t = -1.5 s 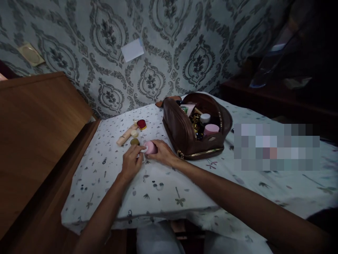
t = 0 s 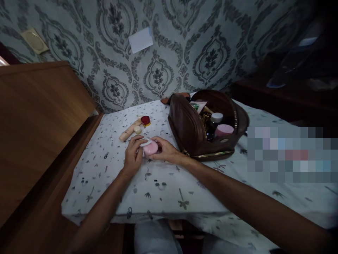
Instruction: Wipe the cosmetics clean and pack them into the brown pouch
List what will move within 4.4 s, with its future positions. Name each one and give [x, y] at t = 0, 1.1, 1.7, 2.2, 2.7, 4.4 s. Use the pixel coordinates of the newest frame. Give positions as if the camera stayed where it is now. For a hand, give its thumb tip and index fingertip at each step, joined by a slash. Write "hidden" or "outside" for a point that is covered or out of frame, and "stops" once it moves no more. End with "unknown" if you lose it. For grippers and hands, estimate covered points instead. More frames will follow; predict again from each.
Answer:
small pink cosmetic jar: [151, 148] [148, 144] [151, 147] [148, 146] [147, 148] [155, 142]
left hand: [140, 146]/[148, 142] [152, 151]/[147, 134] [156, 155]/[152, 137] [152, 150]/[150, 137] [153, 154]/[151, 139] [144, 148]/[150, 143]
right hand: [148, 158]/[148, 144] [151, 141]/[147, 139] [151, 138]/[150, 142] [149, 141]/[149, 140] [148, 143]/[149, 144] [155, 134]/[152, 141]

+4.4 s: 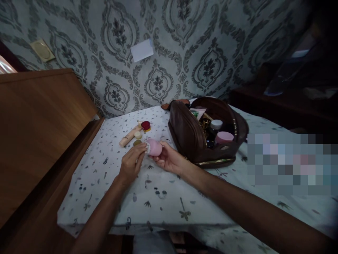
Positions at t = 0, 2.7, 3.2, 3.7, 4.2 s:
small pink cosmetic jar: [155, 148] [206, 114] [203, 114] [199, 114] hidden
white wipe: [147, 148] [145, 159] [148, 159] [149, 159] [147, 156]
left hand: [144, 154]/[150, 149] [152, 155]/[149, 158] [154, 157]/[151, 160] [153, 158]/[150, 164] [151, 151]/[150, 158]
right hand: [155, 140]/[152, 147] [204, 120]/[198, 113] unknown

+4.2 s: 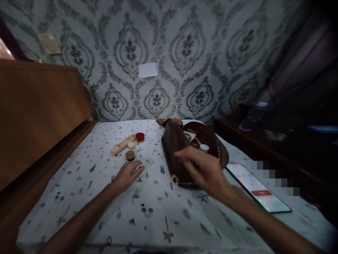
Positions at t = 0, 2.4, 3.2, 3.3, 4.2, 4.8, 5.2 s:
red and gold cosmetic jar: [140, 138] hidden [152, 163] [150, 166] [144, 169] [148, 168] [151, 172]
white wipe: [138, 169] [142, 174] [147, 167] [145, 169] [132, 167] [142, 172] [148, 168]
left hand: [143, 164]/[141, 170] [145, 173]/[145, 160] [141, 172]/[148, 161] [139, 170]/[146, 162] [139, 164]/[142, 169] [143, 167]/[143, 168] [151, 180]/[151, 164]

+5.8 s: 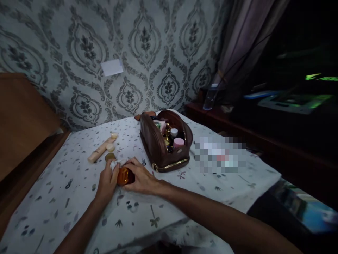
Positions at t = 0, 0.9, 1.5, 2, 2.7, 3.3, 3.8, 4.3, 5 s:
red and gold cosmetic jar: [125, 176] [125, 169] [127, 167] [124, 169] [125, 170] stops
white wipe: [114, 167] [115, 167] [120, 168] [115, 168] [117, 170] [115, 171] [129, 127] [144, 121] [159, 115]
left hand: [118, 163]/[118, 164] [118, 163]/[120, 158] [121, 162]/[122, 165] [116, 161]/[117, 165] [117, 173]/[123, 163] [116, 169]/[119, 166] [133, 124]/[134, 128] [159, 121]/[163, 123] [158, 120]/[161, 121]
right hand: [121, 188]/[119, 172] [119, 182]/[121, 165] [123, 175]/[122, 162] [122, 176]/[120, 163] [122, 176]/[121, 163] [121, 179]/[120, 164] [165, 126]/[170, 131] [172, 133]/[169, 135] [167, 128]/[169, 131]

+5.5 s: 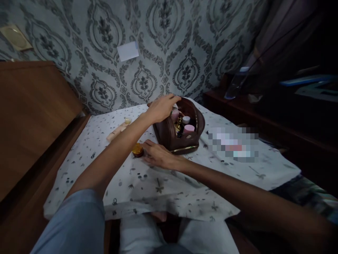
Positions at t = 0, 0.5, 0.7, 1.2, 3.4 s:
red and gold cosmetic jar: [138, 150] [143, 152] [144, 150] [138, 150] [139, 143]
white wipe: [175, 106] [141, 149] [142, 146] [131, 150] [131, 154]
left hand: [168, 106]/[179, 102] [139, 152]/[145, 143] [142, 150]/[145, 144] [133, 140]/[133, 150] [139, 144]/[138, 150]

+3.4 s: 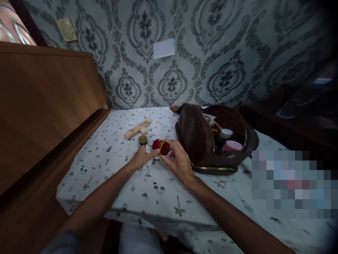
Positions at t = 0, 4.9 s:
red and gold cosmetic jar: [161, 147] [210, 126]
right hand: [160, 153]/[161, 141] [215, 138]/[206, 125]

